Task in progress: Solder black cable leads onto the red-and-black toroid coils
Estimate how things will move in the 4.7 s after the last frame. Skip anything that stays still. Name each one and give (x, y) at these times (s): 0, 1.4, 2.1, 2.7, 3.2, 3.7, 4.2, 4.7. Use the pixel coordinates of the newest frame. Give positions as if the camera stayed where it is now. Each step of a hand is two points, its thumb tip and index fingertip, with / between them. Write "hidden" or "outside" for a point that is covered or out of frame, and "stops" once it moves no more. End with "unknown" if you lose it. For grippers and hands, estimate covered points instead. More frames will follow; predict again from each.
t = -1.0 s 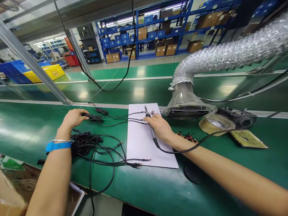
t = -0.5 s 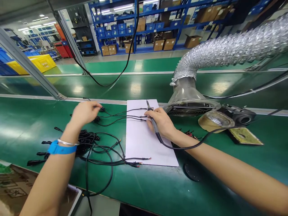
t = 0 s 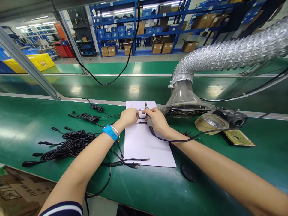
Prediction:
soldering iron: (149, 121) (205, 144) (212, 172) (212, 170) (225, 174) (221, 169) (213, 173) (227, 163)
red-and-black toroid coil: hidden (196, 138) (194, 170) (193, 170) (205, 169) stops
thin solder wire: hidden (179, 137) (164, 137) (162, 137) (164, 138) (167, 138) (170, 134) (173, 136)
left hand: (139, 118)/(137, 115) (216, 192)/(204, 204) (186, 177)/(183, 162) (184, 175)/(183, 163) (186, 175)/(186, 165) (185, 170)/(187, 163) (190, 162)/(186, 169) (200, 169)/(185, 172)
right hand: (150, 118)/(142, 114) (196, 143)/(200, 138) (200, 172)/(200, 167) (204, 173)/(201, 165) (212, 173)/(211, 171) (215, 175)/(202, 158) (210, 173)/(197, 162) (219, 169)/(211, 150)

